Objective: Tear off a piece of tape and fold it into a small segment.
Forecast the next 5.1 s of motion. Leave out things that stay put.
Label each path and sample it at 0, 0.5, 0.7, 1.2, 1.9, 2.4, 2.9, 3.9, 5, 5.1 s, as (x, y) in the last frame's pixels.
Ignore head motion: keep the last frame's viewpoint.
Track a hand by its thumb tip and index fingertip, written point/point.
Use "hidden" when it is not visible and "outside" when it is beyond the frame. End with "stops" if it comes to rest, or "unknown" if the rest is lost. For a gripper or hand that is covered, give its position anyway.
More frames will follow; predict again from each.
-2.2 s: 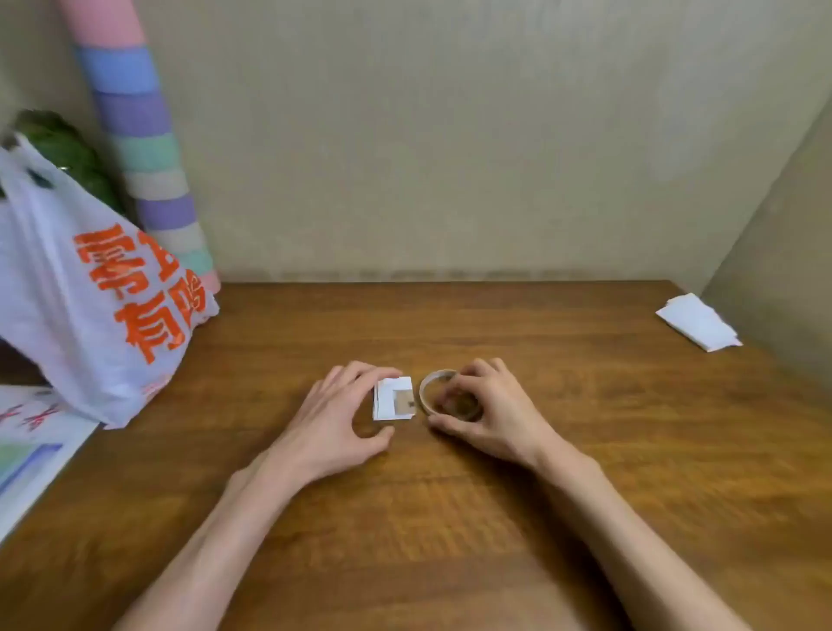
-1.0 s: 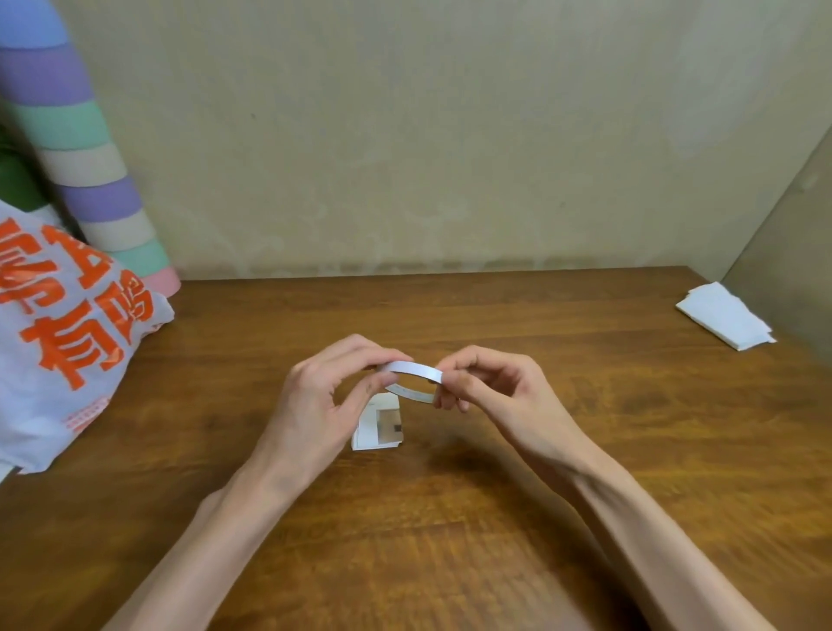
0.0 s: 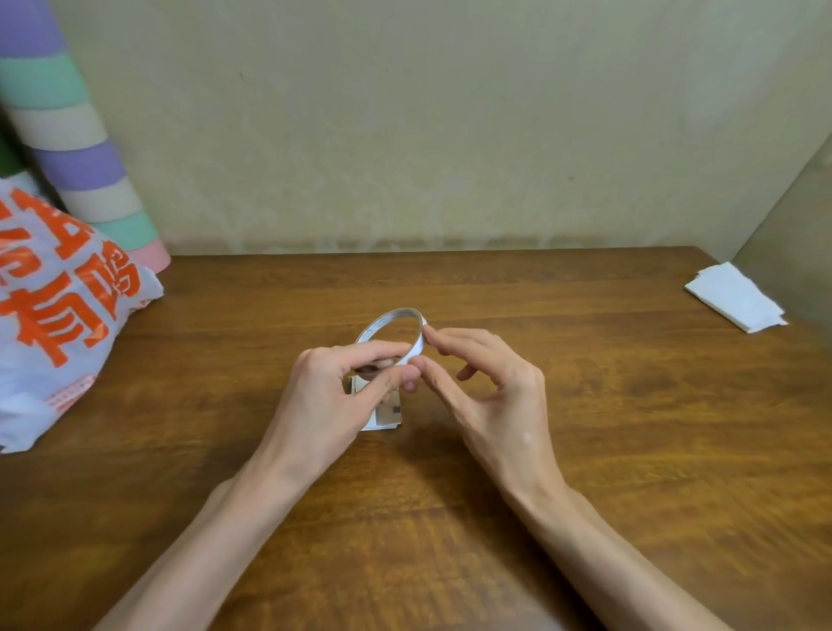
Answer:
thin white tape roll: (389, 342) (388, 350) (394, 351) (388, 360) (391, 362) (384, 361) (386, 360) (379, 358) (375, 372) (383, 374)
left hand: (419, 373)/(427, 346) (418, 375)/(423, 342) (418, 372)/(424, 343) (412, 371)/(417, 349) (411, 371)/(417, 353) (409, 371)/(414, 350) (409, 371)/(414, 348) (399, 361)/(404, 367) (404, 350)/(414, 367) (405, 354)/(417, 370)
right hand: (424, 366)/(429, 332) (418, 363)/(425, 344) (418, 362)/(430, 351) (414, 366)/(424, 352) (415, 369)/(427, 361) (414, 368)/(420, 347) (415, 369)/(419, 338) (416, 372)/(417, 331) (433, 346)/(432, 350) (436, 347)/(432, 349)

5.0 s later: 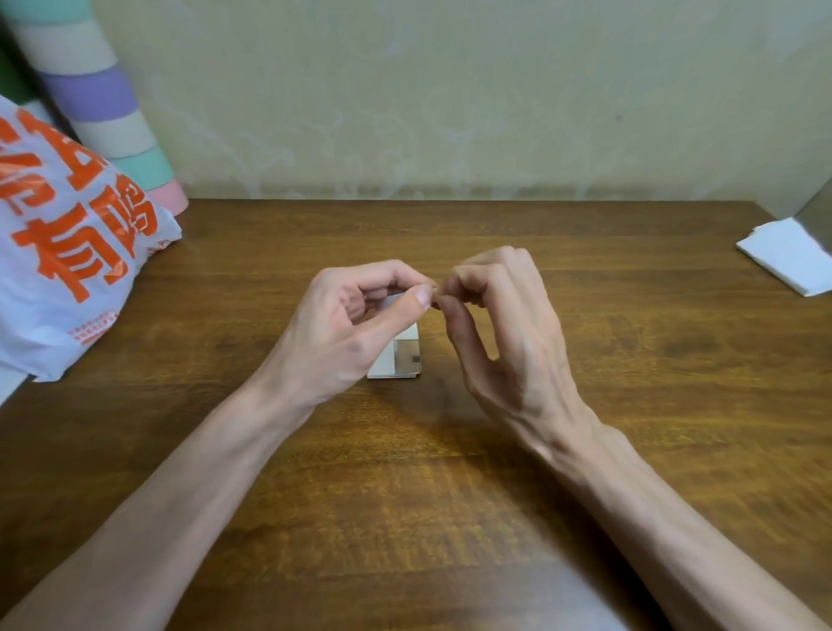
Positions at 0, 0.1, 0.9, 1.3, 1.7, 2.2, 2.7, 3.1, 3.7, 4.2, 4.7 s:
thin white tape roll: (398, 302) (407, 305) (341, 299) stops
small piece of double-sided tape: hidden hidden (430, 273) (435, 284) (437, 286) (422, 298) (423, 288) (431, 291) (431, 299) (414, 296) (431, 295)
left hand: (427, 293)/(437, 311) (428, 297)/(441, 315) (375, 312)/(367, 303) (390, 300)/(387, 281) (383, 298)/(384, 289) (417, 302)/(416, 294) (416, 289)/(415, 291) (412, 308)/(428, 292) (413, 315)/(437, 297) (407, 298)/(412, 295) (412, 315)/(432, 292)
right hand: (459, 289)/(457, 295) (462, 291)/(457, 293) (440, 277)/(427, 280) (448, 289)/(437, 292) (451, 291)/(439, 294) (433, 304)/(425, 307) (440, 294)/(446, 289) (440, 307)/(440, 305) stops

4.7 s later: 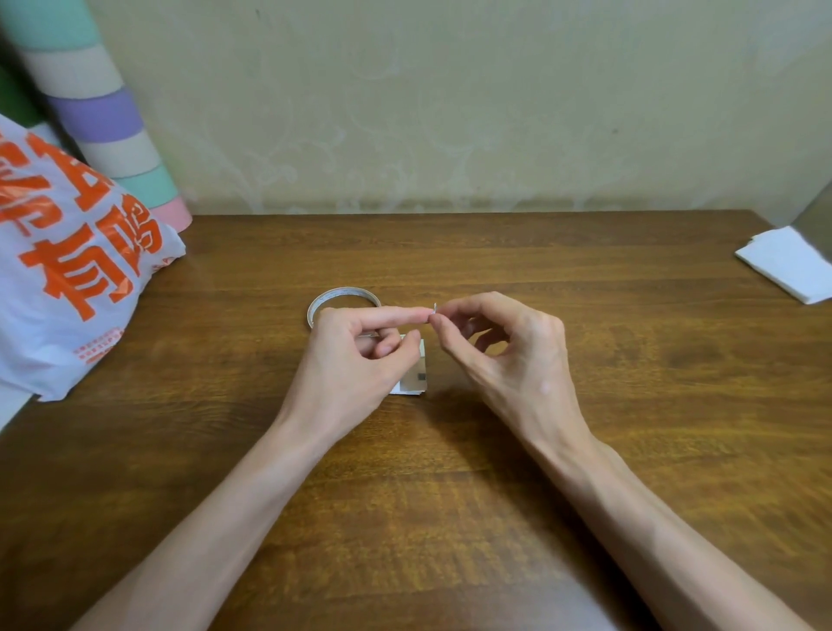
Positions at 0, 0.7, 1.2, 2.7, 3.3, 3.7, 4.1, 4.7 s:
small piece of double-sided tape: (434, 310) (435, 309) (437, 308) (415, 310) (440, 301) (451, 294) stops
left hand: (415, 329)/(435, 306) (421, 328)/(439, 304) (423, 331)/(441, 305) (407, 315)/(413, 309) (422, 329)/(441, 297) (441, 355)/(450, 300) (441, 347)/(449, 290) (434, 335)/(450, 289)
right hand: (441, 322)/(442, 318) (448, 319)/(441, 315) (448, 320)/(441, 314) (441, 324)/(443, 314) (441, 313)/(448, 323) (456, 308)/(447, 316) (454, 308)/(446, 314) (454, 315)/(453, 314)

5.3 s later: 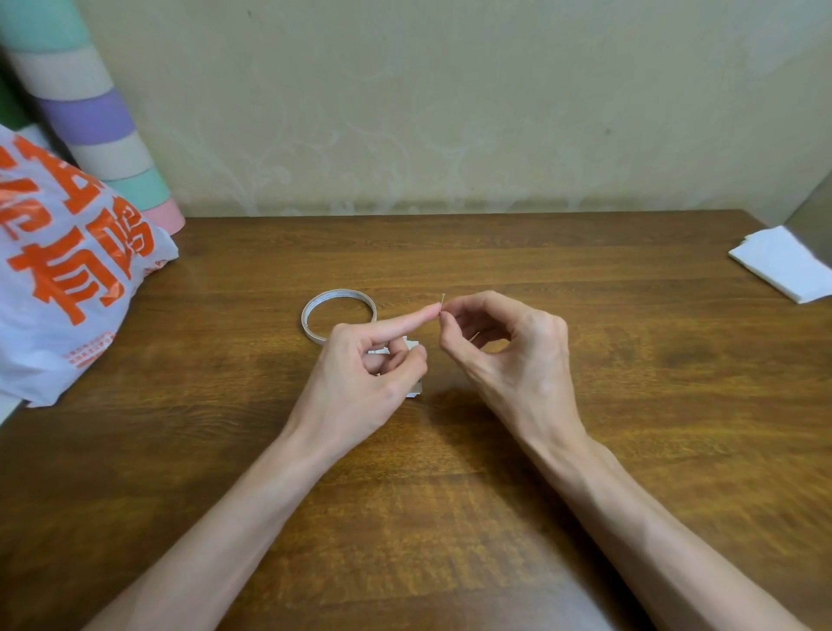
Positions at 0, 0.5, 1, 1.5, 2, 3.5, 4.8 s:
small piece of double-sided tape: (442, 302) (446, 307) (436, 302) (437, 304) (440, 304) (414, 318) (428, 320)
left hand: (420, 345)/(444, 295) (420, 339)/(448, 308) (420, 334)/(442, 300) (416, 336)/(440, 302) (421, 328)/(441, 304) (405, 331)/(414, 321) (419, 350)/(432, 320)
right hand: (449, 322)/(445, 317) (447, 327)/(447, 330) (440, 314)/(441, 312) (446, 321)/(444, 318) (446, 316)/(446, 320) (431, 328)/(431, 323) (443, 333)/(445, 334)

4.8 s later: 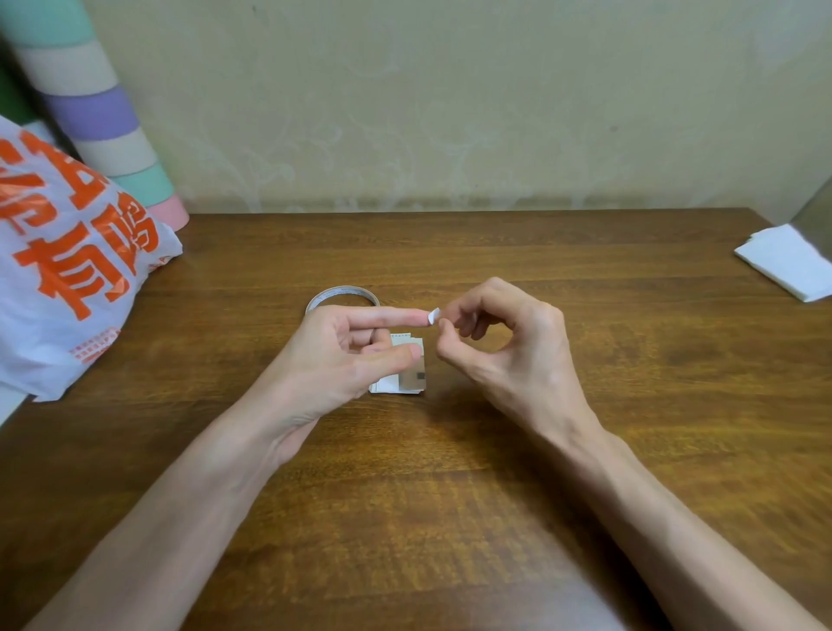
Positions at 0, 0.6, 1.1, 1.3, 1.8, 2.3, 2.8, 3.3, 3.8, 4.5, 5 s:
small piece of double-sided tape: (433, 316) (430, 314) (435, 319) (434, 320) (415, 308) (414, 315) (426, 316) (429, 324) (430, 313) stops
left hand: (424, 346)/(436, 316) (424, 345)/(435, 312) (424, 344)/(440, 320) (425, 338)/(437, 323) (411, 315)/(410, 306) (409, 319)/(410, 314) (405, 334)/(432, 316) (404, 345)/(437, 317) (408, 336)/(437, 307) stops
right hand: (448, 329)/(450, 330) (442, 325)/(440, 317) (446, 336)/(450, 335) (443, 336)/(445, 337) (435, 325)/(435, 328) (431, 328)/(430, 329) (434, 326)/(437, 320) (439, 329)/(436, 324) (441, 325)/(434, 314) stops

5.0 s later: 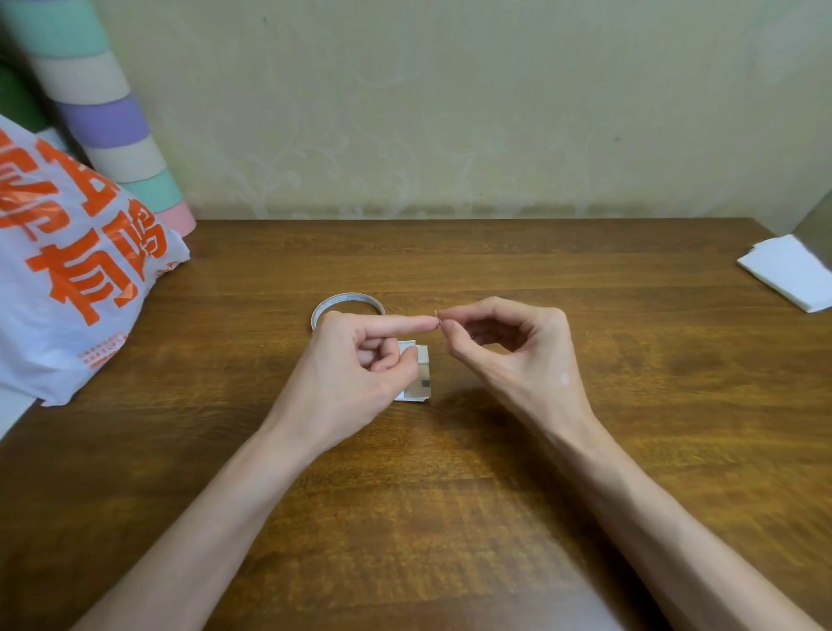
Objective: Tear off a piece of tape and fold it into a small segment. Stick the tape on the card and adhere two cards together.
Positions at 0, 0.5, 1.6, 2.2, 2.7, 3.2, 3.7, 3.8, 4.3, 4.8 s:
small piece of double-sided tape: (438, 319) (444, 316) (436, 318) (418, 307) (416, 310) (407, 305) (399, 298) (404, 299) (422, 307) (425, 310)
white tape backing scrap: hidden hidden (454, 323) (481, 323) (499, 321) (518, 319) (518, 319) (518, 319) (518, 319) hidden
white card with brown patch: (413, 376) (413, 376) (413, 376) (413, 376) (413, 376) (412, 376) (449, 350) (475, 361) (500, 391) (484, 385)
left hand: (413, 345)/(445, 317) (413, 348)/(449, 310) (410, 339)/(431, 314) (409, 333)/(419, 309) (405, 335)/(415, 312) (398, 332)/(409, 308) (393, 323)/(400, 297) (397, 326)/(405, 298) (414, 338)/(422, 312) (417, 338)/(425, 313)
right hand: (450, 327)/(443, 322) (452, 327)/(451, 333) (465, 336)/(465, 338) (490, 329)/(492, 331) (523, 313)/(534, 317) (411, 376)/(417, 345) (439, 359)/(443, 328) (465, 366)/(466, 329) (477, 371)/(473, 360) (482, 356)/(482, 349)

